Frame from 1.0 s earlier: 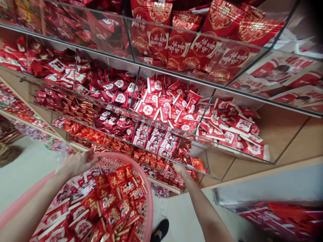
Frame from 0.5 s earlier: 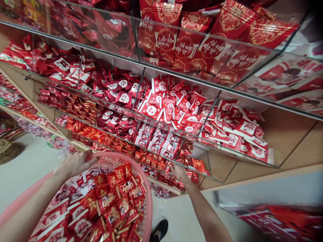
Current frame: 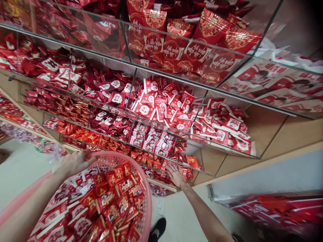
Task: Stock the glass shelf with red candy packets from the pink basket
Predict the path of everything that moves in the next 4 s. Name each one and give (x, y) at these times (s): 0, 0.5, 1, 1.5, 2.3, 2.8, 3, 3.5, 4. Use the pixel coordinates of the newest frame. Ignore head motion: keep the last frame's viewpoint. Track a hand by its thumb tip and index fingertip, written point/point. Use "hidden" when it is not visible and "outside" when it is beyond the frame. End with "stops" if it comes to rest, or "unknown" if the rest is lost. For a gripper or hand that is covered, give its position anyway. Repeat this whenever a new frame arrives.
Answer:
pink plastic basket: (86, 207) (83, 208) (80, 211) (86, 208) (89, 207) (87, 210) (86, 211) (86, 220) (84, 223)
red and gold candy packet: hidden hidden hidden hidden hidden (182, 185) (169, 193) outside outside
left hand: (97, 156)/(89, 159) (93, 157)/(84, 162) (90, 158)/(81, 162) (98, 156)/(90, 157) (101, 155)/(93, 156) (102, 153)/(95, 152) (104, 153)/(97, 151) stops
right hand: (169, 172)/(166, 166) (167, 161)/(168, 159) (162, 164)/(162, 162) (181, 166)/(181, 164) (181, 168)/(178, 168) (188, 181)/(185, 181) (171, 212)/(167, 205) outside outside

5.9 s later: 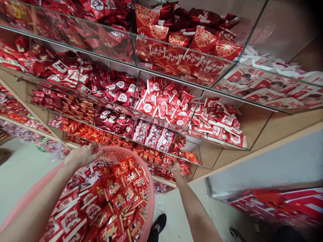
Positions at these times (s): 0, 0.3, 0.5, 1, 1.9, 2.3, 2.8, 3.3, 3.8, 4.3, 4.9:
pink plastic basket: (90, 203) (90, 204) (88, 206) (90, 205) (93, 209) (91, 209) (92, 208) (92, 207) (94, 200) (89, 199) (95, 199)
red and gold candy packet: hidden hidden hidden (171, 167) (151, 188) (110, 221) (110, 213) (103, 216) hidden hidden hidden
left hand: (103, 150)/(96, 150) (104, 151)/(96, 151) (104, 150)/(96, 151) (105, 150)/(98, 149) (109, 148)/(102, 148) (108, 147)/(101, 147) (109, 147)/(103, 147) (110, 148)/(103, 146) (109, 147)/(101, 147) (104, 147)/(96, 149) (112, 145)/(105, 144)

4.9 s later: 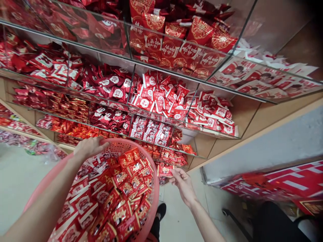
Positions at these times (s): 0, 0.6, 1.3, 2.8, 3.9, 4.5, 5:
pink plastic basket: (98, 196) (97, 204) (95, 208) (94, 198) (94, 203) (96, 209) (99, 202)
red and gold candy packet: (166, 171) (128, 212) (126, 238) hidden hidden hidden hidden
red and gold candy packet: hidden hidden hidden hidden (171, 170) (120, 225) (116, 222)
left hand: (110, 142)/(103, 142) (111, 144)/(103, 143) (110, 146)/(102, 144) (103, 147)/(95, 149) (105, 146)/(97, 146) (110, 146)/(103, 145) (113, 146)/(105, 144)
right hand: (172, 171)/(171, 171) (143, 216)/(133, 215) (136, 220)/(132, 220) (171, 156)/(169, 152) (178, 173)/(176, 170) (128, 209)/(129, 214) (125, 207)/(124, 207)

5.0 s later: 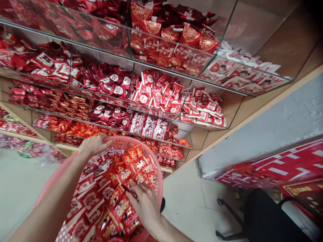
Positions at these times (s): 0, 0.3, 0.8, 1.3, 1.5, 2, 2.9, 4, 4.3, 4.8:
pink plastic basket: (103, 192) (102, 191) (99, 187) (98, 187) (98, 186) (100, 191) (98, 197) (97, 190) (97, 190) (100, 192)
red and gold candy packet: hidden hidden hidden hidden (166, 155) (165, 161) (130, 219) (128, 215) (128, 214) (129, 217)
red and gold candy packet: hidden hidden hidden hidden hidden hidden hidden hidden (179, 156) (169, 170)
left hand: (114, 140)/(105, 140) (110, 142)/(102, 142) (105, 142)/(96, 145) (103, 142)/(94, 147) (104, 142)/(96, 145) (108, 141)/(100, 141) (106, 142)/(98, 143) (103, 143)/(94, 145) (104, 141)/(95, 143) (108, 141)/(100, 141)
right hand: (129, 193)/(128, 193) (168, 161)/(166, 161) (167, 155)/(167, 154) (168, 153)/(167, 153) (169, 153)/(169, 155) (171, 162)/(172, 165) (134, 214)/(140, 213) (176, 157)/(175, 158) (178, 154)/(177, 156) (168, 163)/(167, 165)

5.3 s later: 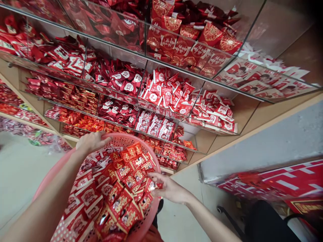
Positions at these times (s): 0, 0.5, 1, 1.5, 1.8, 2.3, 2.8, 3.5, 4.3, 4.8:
pink plastic basket: (102, 190) (103, 192) (103, 190) (103, 188) (102, 187) (103, 184) (102, 183) (102, 186) stops
red and gold candy packet: (130, 216) (131, 218) (131, 217) (130, 216) (130, 216) (131, 212) (130, 210) (129, 212) (128, 215) (128, 215)
red and gold candy packet: (154, 186) (149, 202) (149, 201) (147, 201) (146, 203) (146, 201) (145, 199) (145, 200) stops
red and gold candy packet: hidden hidden hidden hidden hidden hidden hidden (147, 185) (137, 190) (144, 180)
right hand: (151, 196)/(147, 176) (150, 211)/(143, 198) (151, 204)/(149, 189) (152, 190)/(152, 195) (164, 171)/(162, 174) (179, 159)/(177, 155) (178, 157)/(178, 157) (149, 192)/(148, 197) (143, 182)/(143, 185) (150, 176)/(153, 180)

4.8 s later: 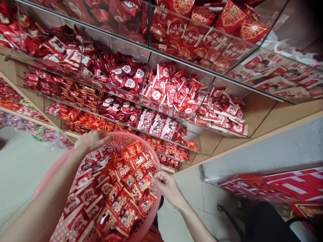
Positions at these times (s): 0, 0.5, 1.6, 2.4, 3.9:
red and gold candy packet: (145, 183) (139, 191) (138, 193) (140, 190) (140, 193)
red and gold candy packet: hidden hidden hidden (174, 165) (155, 184)
right hand: (151, 180)/(154, 183) (145, 185)/(149, 189) (183, 155)/(179, 154) (180, 171)/(179, 171) (161, 184)/(164, 174)

